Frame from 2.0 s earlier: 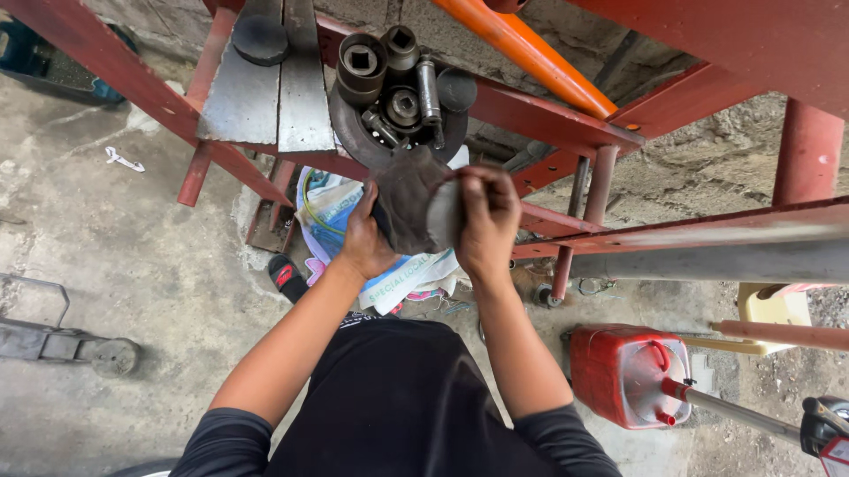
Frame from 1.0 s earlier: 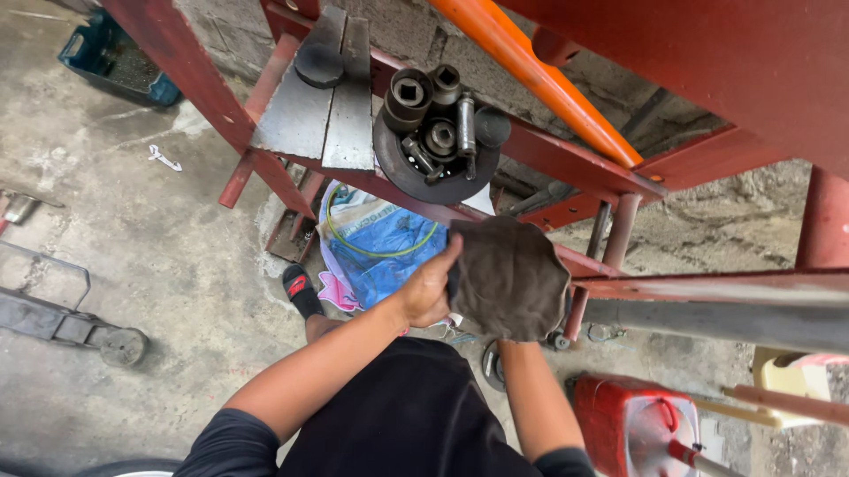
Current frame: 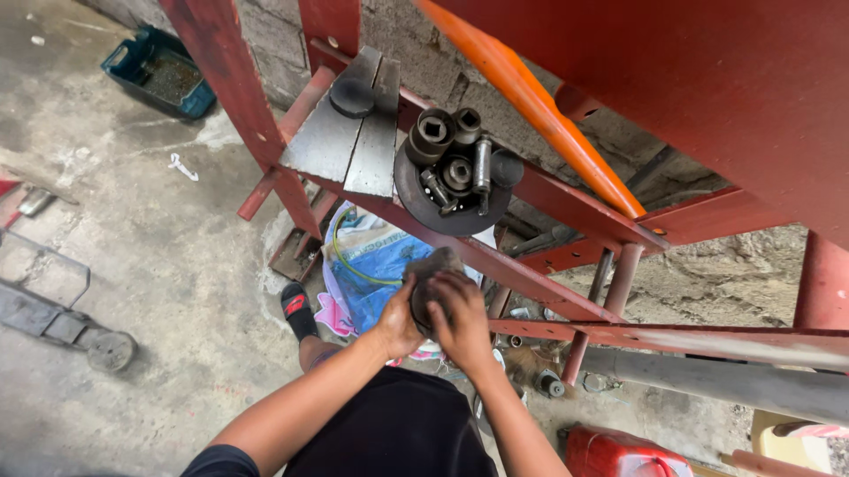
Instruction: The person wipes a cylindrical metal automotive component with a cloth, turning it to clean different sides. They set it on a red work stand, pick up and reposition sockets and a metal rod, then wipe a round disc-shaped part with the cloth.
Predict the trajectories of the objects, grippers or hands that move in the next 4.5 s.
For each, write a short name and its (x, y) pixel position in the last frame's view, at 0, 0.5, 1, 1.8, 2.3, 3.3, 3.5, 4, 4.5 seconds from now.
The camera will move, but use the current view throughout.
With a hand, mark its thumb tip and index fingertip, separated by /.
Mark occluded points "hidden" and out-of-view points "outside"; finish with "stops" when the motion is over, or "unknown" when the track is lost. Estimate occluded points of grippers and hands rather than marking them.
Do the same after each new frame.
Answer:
dark gray-brown cloth: (432, 276) (442, 285) (420, 271) (426, 262) (430, 293) (461, 276) (437, 293) (429, 283) (473, 293)
short dark metal cylinder: (424, 305) (457, 322) (482, 336) (428, 287) hidden hidden hidden (505, 331) (449, 295)
left hand: (412, 273)/(446, 278) (433, 279)/(460, 285) (396, 263)/(425, 263) (411, 264)/(439, 265) (422, 279)/(451, 283) (429, 273)/(457, 278) (437, 280)/(462, 284) (402, 271)/(429, 272) (433, 272)/(463, 280)
right hand: (430, 305)/(433, 280) (455, 287)/(457, 263) (497, 314)/(485, 305) (450, 284)/(456, 267) (452, 280)/(445, 263) (439, 300)/(447, 273) (445, 298)/(448, 274) (524, 316)/(514, 307) (512, 290)/(524, 275)

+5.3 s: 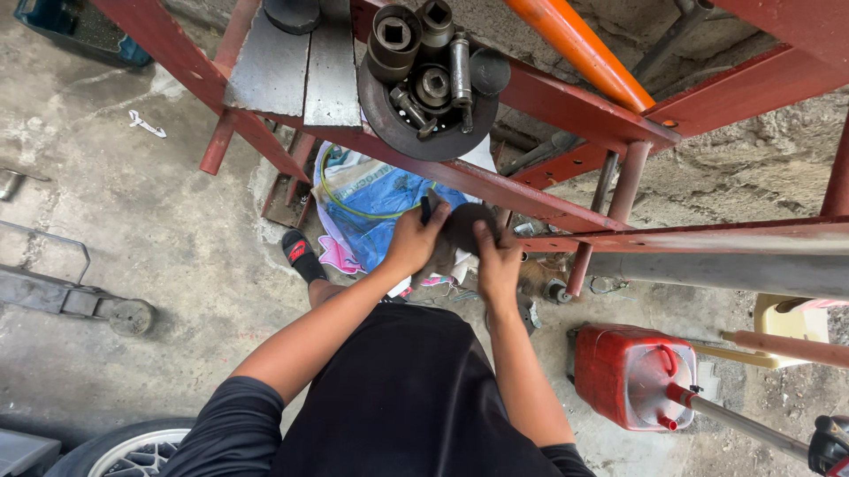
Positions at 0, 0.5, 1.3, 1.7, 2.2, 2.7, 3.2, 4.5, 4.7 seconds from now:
dark gray-brown cloth: (442, 238) (422, 218) (423, 235) (415, 233) (397, 203) (444, 227) (441, 240) (279, 273) (271, 275)
short dark metal cylinder: (471, 228) (545, 232) (427, 214) (453, 224) (480, 235) (444, 205) hidden (488, 65) (490, 69)
left hand: (447, 205)/(444, 217) (430, 201)/(429, 197) (405, 194)/(439, 194) (417, 215)/(439, 215) (366, 178)/(406, 179) (403, 176)/(451, 176) (420, 217)/(452, 220) (230, 279)/(263, 257) (223, 283)/(251, 258)
right hand: (481, 225)/(475, 224) (566, 211)/(556, 206) (439, 226)/(460, 188) (430, 218)/(424, 200) (502, 214)/(493, 197) (498, 178)/(504, 162) (481, 188)/(461, 182) (454, 75)/(474, 53) (324, 96)/(325, 62)

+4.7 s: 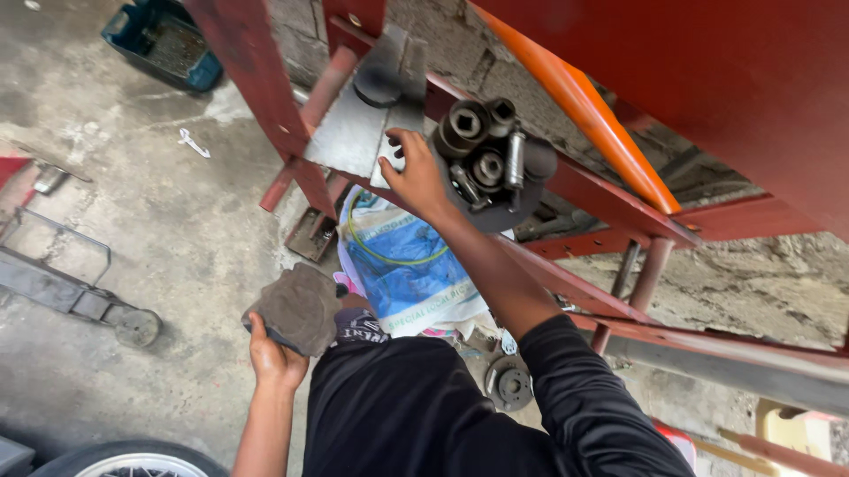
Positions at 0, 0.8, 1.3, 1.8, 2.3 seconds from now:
dark gray-brown cloth: (296, 310) (275, 242) (439, 194) (433, 220) (356, 198)
thick round gray metal disc: (377, 86) (400, 153) (408, 175) (415, 198) (423, 221)
left hand: (250, 312)/(280, 291) (234, 228)/(275, 222) (443, 229)/(450, 194) (418, 227)/(431, 198) (340, 190)/(350, 196)
right hand: (383, 156)/(390, 128) (442, 135)/(400, 129) (467, 209)/(446, 188) (450, 204)/(430, 187) (470, 214)/(439, 187)

